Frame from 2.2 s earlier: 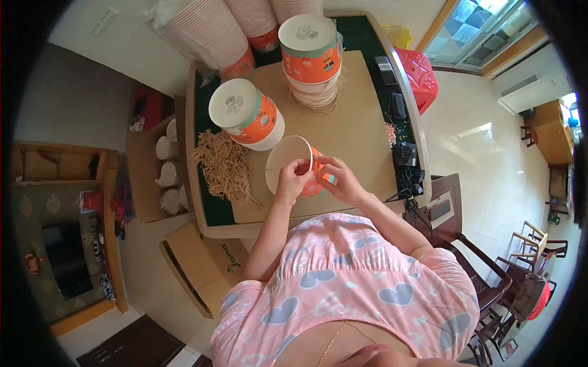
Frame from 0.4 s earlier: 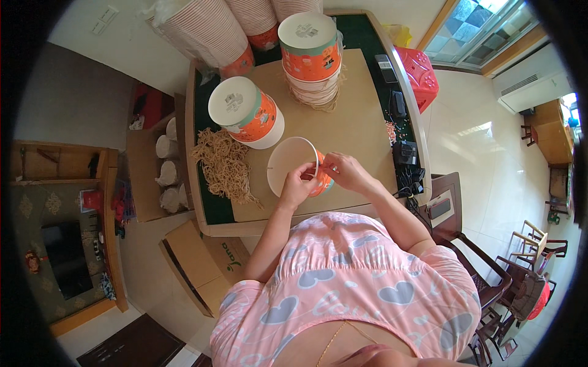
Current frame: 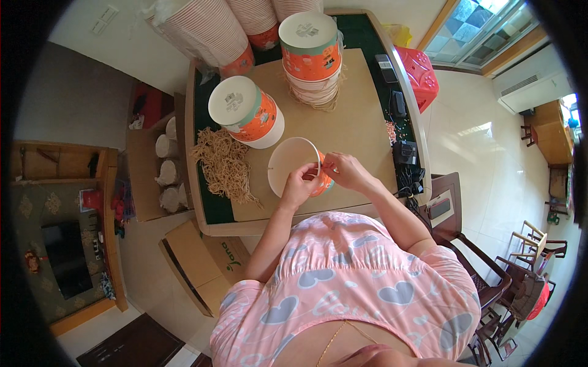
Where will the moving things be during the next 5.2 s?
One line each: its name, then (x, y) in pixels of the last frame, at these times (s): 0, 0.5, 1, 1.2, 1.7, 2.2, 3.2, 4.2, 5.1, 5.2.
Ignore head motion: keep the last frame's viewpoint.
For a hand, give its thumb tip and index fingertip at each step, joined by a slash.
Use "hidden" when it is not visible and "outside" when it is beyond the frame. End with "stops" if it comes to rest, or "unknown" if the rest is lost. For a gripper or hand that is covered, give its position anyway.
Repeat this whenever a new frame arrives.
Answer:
orange paper bucket: (299, 168) (300, 161) (310, 177) (314, 170) (329, 164) (317, 175) (312, 175) (312, 171) (306, 172) (305, 175)
tan twine handle: (321, 166) (330, 166) (328, 171) (341, 166) (351, 160) (336, 162) (332, 161) (331, 153) (319, 152) (318, 154)
left hand: (320, 177)/(320, 166) (325, 166)/(325, 166) (327, 160)/(333, 156) (331, 156)/(336, 156) (345, 162)/(347, 163) (337, 163)/(335, 166) (336, 165)/(335, 165) (327, 165)/(328, 159) (320, 168)/(318, 163) (316, 168)/(314, 163)
right hand: (327, 170)/(327, 166) (333, 166)/(333, 164) (333, 174)/(333, 168) (345, 166)/(346, 162) (340, 186)/(337, 181) (342, 152)/(340, 151) (336, 158)/(337, 157) (333, 152)/(333, 150) (319, 150)/(320, 147) (318, 152)/(319, 149)

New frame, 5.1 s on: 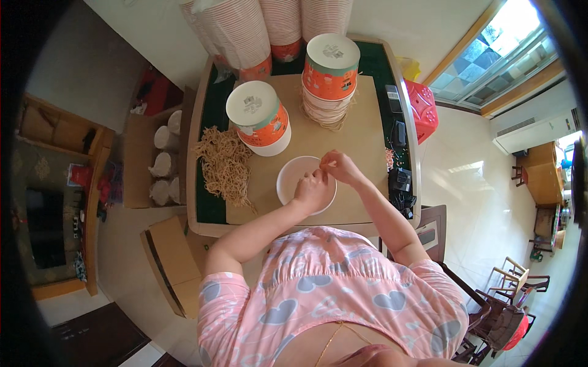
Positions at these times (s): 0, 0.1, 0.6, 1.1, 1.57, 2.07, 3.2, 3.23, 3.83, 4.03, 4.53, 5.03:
orange paper bucket: (306, 184) (305, 187) (302, 197) (301, 194) (301, 195) (299, 197) (300, 196) (300, 197) (295, 198) (297, 201) stops
tan twine handle: (322, 168) (320, 169) (319, 172) (317, 176) (314, 174) (312, 175) (311, 174) (311, 174) (308, 177) (314, 178) stops
left hand: (320, 183)/(319, 177) (316, 183)/(315, 177) (318, 173)/(315, 174) (315, 174)/(316, 179) (312, 177)/(312, 177) (308, 178)/(308, 173) (306, 176)/(306, 175) (305, 176)/(305, 175) (303, 177)/(304, 178) (309, 180)/(311, 180) stops
right hand: (322, 165)/(323, 163) (320, 167)/(322, 165) (323, 171)/(323, 170) (322, 177)/(323, 175) (319, 177)/(319, 173) (317, 178)/(317, 176) (317, 178)/(318, 173) (317, 178)/(317, 172) (312, 179)/(313, 175) (317, 181)/(318, 177) stops

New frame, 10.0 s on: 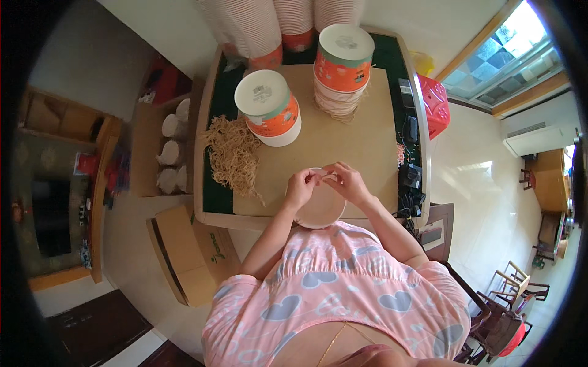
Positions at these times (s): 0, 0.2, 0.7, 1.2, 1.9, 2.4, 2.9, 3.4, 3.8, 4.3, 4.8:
orange paper bucket: (316, 197) (316, 197) (315, 190) (325, 190) (318, 194) (330, 146) (345, 15) (344, 53) stops
tan twine handle: (321, 176) (324, 176) (337, 186) (345, 188) hidden hidden hidden hidden hidden hidden hidden
left hand: (317, 174)/(317, 177) (319, 174)/(320, 178) (335, 196)/(334, 198) (338, 198)/(341, 199) (292, 178)/(297, 175) (294, 135)/(294, 119) (313, 27)/outside (300, 102)/(296, 77) (235, 100)/(234, 110) (243, 89)/(241, 100) (201, 116)/(207, 130)
right hand: (329, 177)/(330, 174) (330, 177)/(330, 175) (338, 176)/(338, 174) (341, 169)/(341, 166) (337, 172)/(337, 176) (370, 134)/(355, 121) (386, 28)/(378, 2) (380, 124)/(383, 104) (349, 152)/(343, 140) (345, 160)/(338, 150) (343, 151)/(353, 123)

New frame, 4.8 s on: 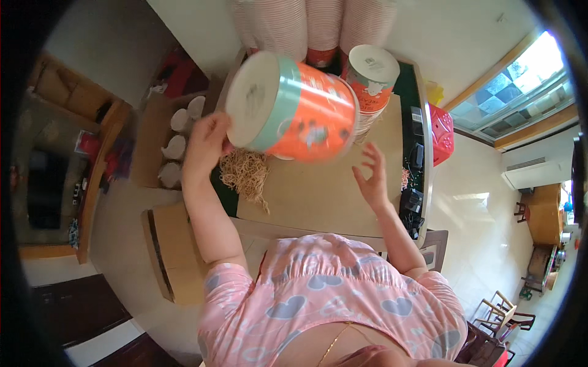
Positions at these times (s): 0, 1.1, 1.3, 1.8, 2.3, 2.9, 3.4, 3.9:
orange paper bucket: (290, 107) (346, 183) (345, 181) (345, 181) (345, 181) (345, 181) (343, 183) (332, 182)
tan twine handle: hidden (237, 169) (220, 157) (337, 218) (342, 210) (347, 210) (335, 211) (318, 219)
left hand: (228, 116)/(232, 132) (239, 166)/(239, 168) (207, 154)/(208, 155) (331, 218)/(329, 214) (307, 216)/(306, 215) (342, 211)/(344, 204) (328, 204)/(332, 199) (333, 190)/(334, 185)
right hand: (355, 170)/(369, 145) (371, 177)/(374, 169) (377, 171)/(377, 165) (336, 192)/(326, 197) (388, 176)/(383, 179) (355, 189)/(352, 196) (352, 203)/(354, 202) (347, 190)/(350, 187)

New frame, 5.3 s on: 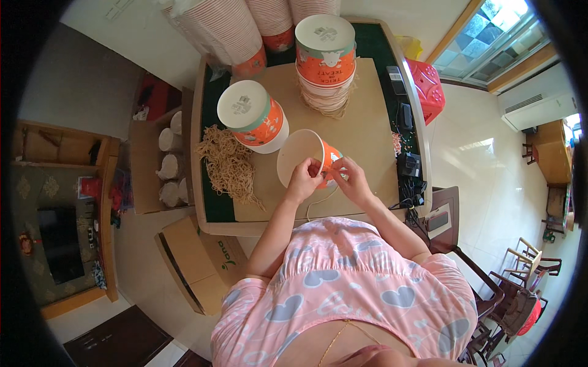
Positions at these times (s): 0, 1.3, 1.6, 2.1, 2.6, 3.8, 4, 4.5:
orange paper bucket: (309, 161) (308, 159) (308, 160) (309, 167) (310, 163) (304, 171) (301, 174) (300, 176)
tan twine handle: (319, 202) (320, 201) (320, 201) (319, 201) (335, 189) (336, 193) stops
left hand: (323, 175)/(322, 168) (323, 173)/(323, 168) (325, 174)/(325, 166) (330, 173)/(333, 171) (330, 163)/(330, 168) (329, 168)/(325, 175) (330, 169)/(326, 176) (318, 170)/(320, 176)
right hand: (332, 175)/(333, 172) (335, 170)/(334, 167) (333, 172)/(332, 167) (338, 172)/(337, 168) (346, 168)/(348, 168) (338, 177)/(334, 166) (335, 175)/(332, 166) (329, 179)/(329, 172)

